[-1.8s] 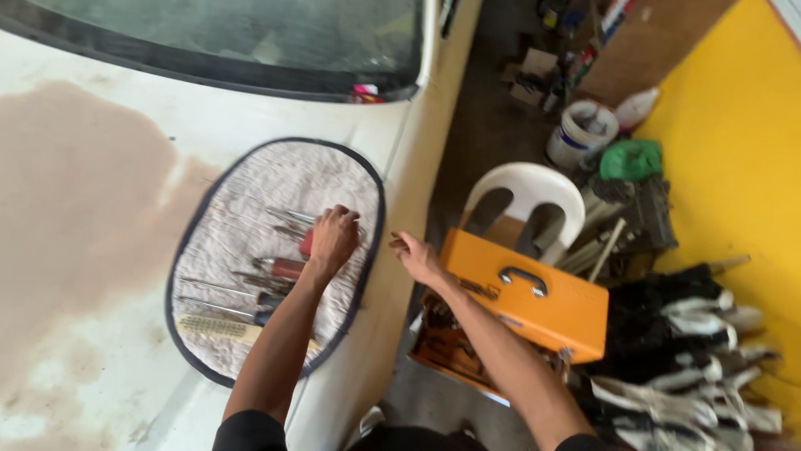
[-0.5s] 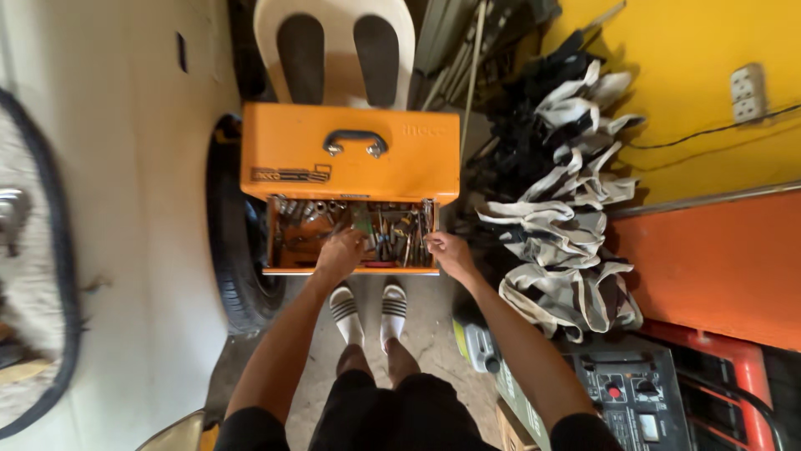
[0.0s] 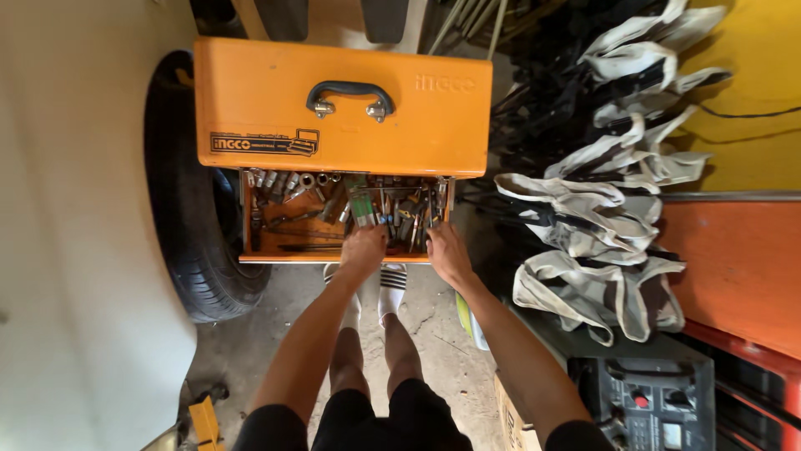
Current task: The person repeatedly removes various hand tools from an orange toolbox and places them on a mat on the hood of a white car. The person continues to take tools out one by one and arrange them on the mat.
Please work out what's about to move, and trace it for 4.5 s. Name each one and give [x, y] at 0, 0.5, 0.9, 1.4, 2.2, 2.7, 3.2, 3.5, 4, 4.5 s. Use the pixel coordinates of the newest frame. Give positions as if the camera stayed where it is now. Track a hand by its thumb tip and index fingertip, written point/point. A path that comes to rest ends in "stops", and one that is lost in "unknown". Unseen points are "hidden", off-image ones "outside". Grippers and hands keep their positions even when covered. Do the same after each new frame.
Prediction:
stubby yellow and black screwdriver: hidden [407, 208] [403, 226] [377, 228] [49, 331] outside outside outside outside outside
thin dark-handled screwdriver: hidden hidden [420, 205] [413, 209] outside outside outside outside outside outside
left hand: [384, 236]/[384, 235] [405, 222]/[411, 213] [401, 237]/[396, 220] [388, 230]/[388, 223] [100, 300]/[119, 277] outside outside outside outside outside
right hand: [429, 242]/[427, 232] [426, 230]/[425, 214] [419, 228]/[421, 223] [414, 212]/[418, 194] [147, 308]/[148, 276] outside outside outside outside outside

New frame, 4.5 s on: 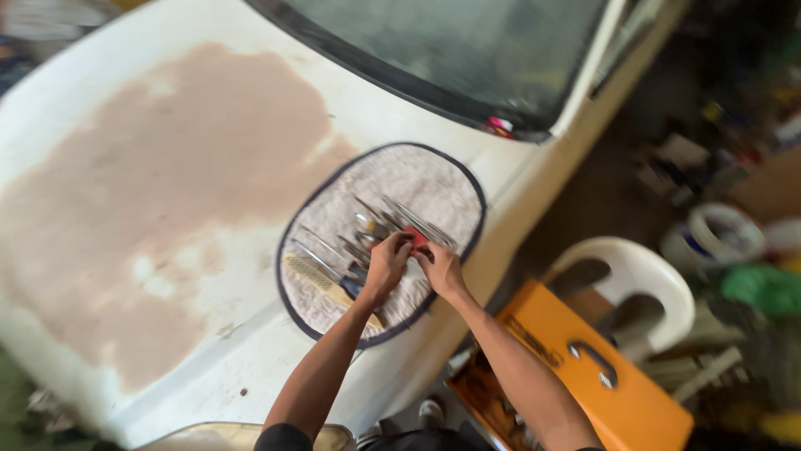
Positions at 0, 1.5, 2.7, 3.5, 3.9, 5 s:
long hex key: hidden hidden hidden [521, 320] [427, 241] [420, 226]
small dark metal tool: hidden hidden [583, 428] [537, 363] [461, 298] [431, 255]
left hand: [410, 243]/[410, 235] [517, 417]/[515, 409] [483, 410]/[484, 406] [524, 343]/[517, 337] [448, 267]/[451, 271] [384, 242]/[387, 238]
right hand: [418, 254]/[420, 248] outside [559, 446]/[560, 431] [525, 369]/[528, 356] [463, 302]/[473, 285] [439, 247]/[438, 245]

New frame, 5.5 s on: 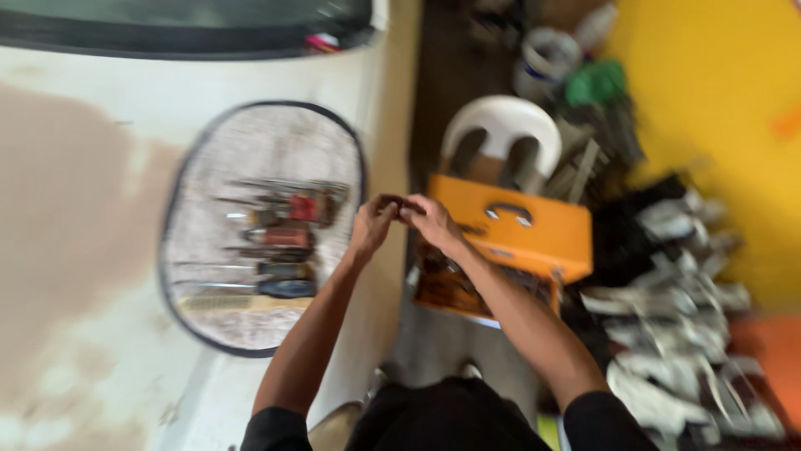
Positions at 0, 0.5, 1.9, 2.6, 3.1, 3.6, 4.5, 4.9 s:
small blue and black screwdriver: [485, 301] [485, 301] [485, 301] [488, 302] [490, 291] [488, 286] [476, 265] [392, 260]
black-handled cutting pliers: hidden hidden [523, 296] [524, 290] [523, 294] [531, 291] [505, 267] [454, 275]
left hand: [394, 203]/[397, 200] [506, 244]/[506, 238] [488, 312]/[483, 308] [487, 312]/[480, 311] [490, 305]/[484, 298] [486, 303]/[478, 295] [466, 277]/[462, 271] [386, 273]/[383, 266]
right hand: [403, 211]/[400, 202] [527, 246]/[523, 237] [523, 318]/[524, 314] [521, 309]/[520, 301] [518, 306]/[526, 300] [525, 305]/[528, 300] [493, 286]/[487, 273] [448, 272]/[430, 272]

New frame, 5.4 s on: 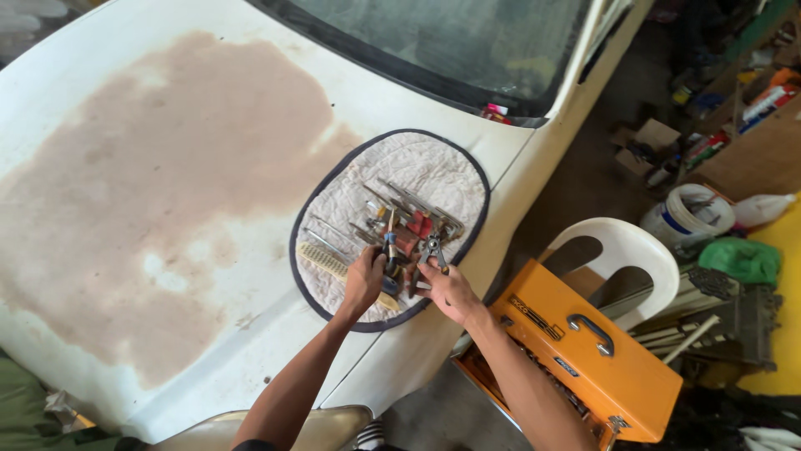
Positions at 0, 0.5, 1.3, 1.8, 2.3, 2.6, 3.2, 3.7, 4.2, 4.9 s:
small blue and black screwdriver: [390, 238] [348, 215] [350, 193] [319, 204] stops
black-handled cutting pliers: [432, 248] [397, 205] [371, 180] [346, 190] stops
dark long-nose pliers: hidden hidden hidden hidden hidden hidden [553, 425] [553, 425] [543, 414] [539, 417]
left hand: [382, 254]/[382, 246] [348, 234]/[345, 231] [355, 212]/[346, 216] [373, 214]/[373, 209] [462, 261]/[469, 252] [519, 303]/[528, 294] [550, 392]/[552, 388] [489, 400]/[484, 391] [500, 422]/[500, 420] [509, 420]/[508, 417]
right hand: [425, 267]/[420, 266] [401, 225]/[397, 222] [373, 188]/[370, 176] [395, 202]/[391, 186] [487, 288]/[493, 271] [559, 364]/[567, 350] outside [524, 447]/[528, 444] [522, 424]/[530, 424] [523, 430]/[522, 434]

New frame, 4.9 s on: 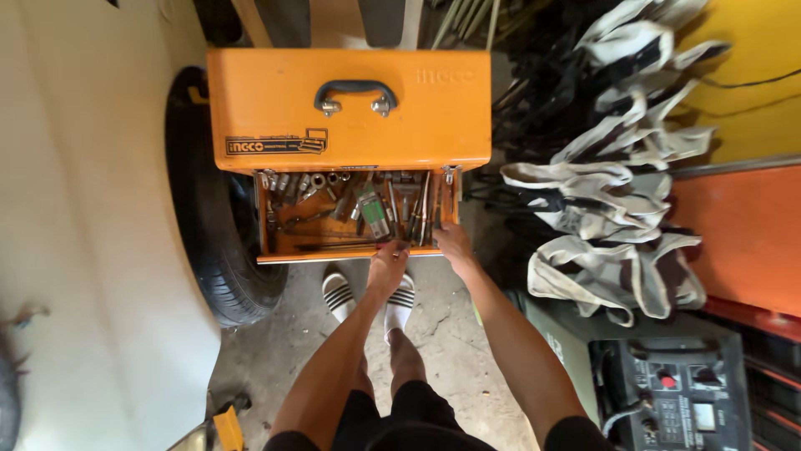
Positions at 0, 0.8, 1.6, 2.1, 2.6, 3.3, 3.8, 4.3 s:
dark long-nose pliers: [439, 210] [290, 302] outside outside outside outside stops
left hand: [405, 251]/[406, 245] [312, 303]/[334, 272] outside outside outside outside [315, 265]/[324, 234] [396, 245]/[396, 232]
right hand: [435, 233]/[438, 235] [358, 322]/[367, 295] outside outside outside outside [423, 318]/[422, 280] [477, 271]/[480, 252]

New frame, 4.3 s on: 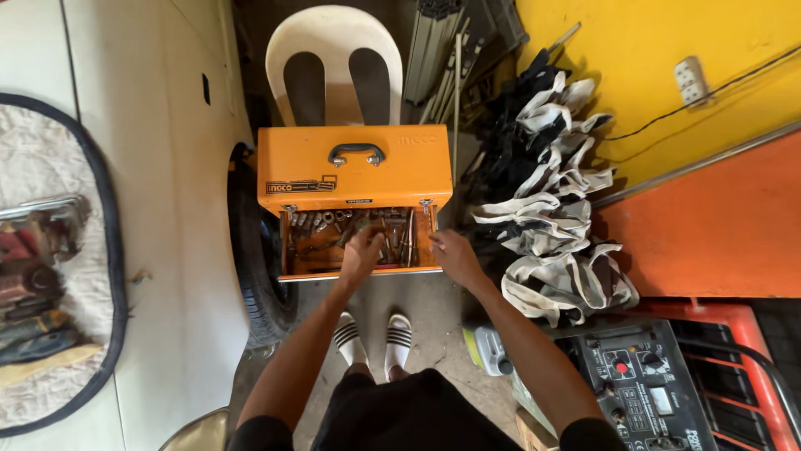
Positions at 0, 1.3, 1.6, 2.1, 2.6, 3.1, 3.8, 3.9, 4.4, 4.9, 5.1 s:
bunch of thin metal tools: [409, 238] [403, 231] [406, 237] [402, 244] [380, 242] [269, 266] outside outside outside outside outside
left hand: [379, 236]/[379, 231] [385, 263]/[386, 261] [385, 262]/[386, 259] [391, 259]/[391, 259] [387, 243]/[396, 255] [274, 247]/[295, 238] [55, 275]/[84, 267] [47, 272]/[71, 260] outside/[3, 271] [12, 297]/[24, 280] [23, 290]/[34, 275]
right hand: [431, 247]/[432, 237] [390, 252]/[415, 233] [399, 259]/[419, 239] [403, 262]/[404, 259] [392, 264]/[383, 253] [317, 258]/[302, 254] [78, 314]/[41, 288] [48, 315]/[11, 291] [56, 244]/[44, 228] [68, 235]/[42, 220] [60, 239]/[31, 226]

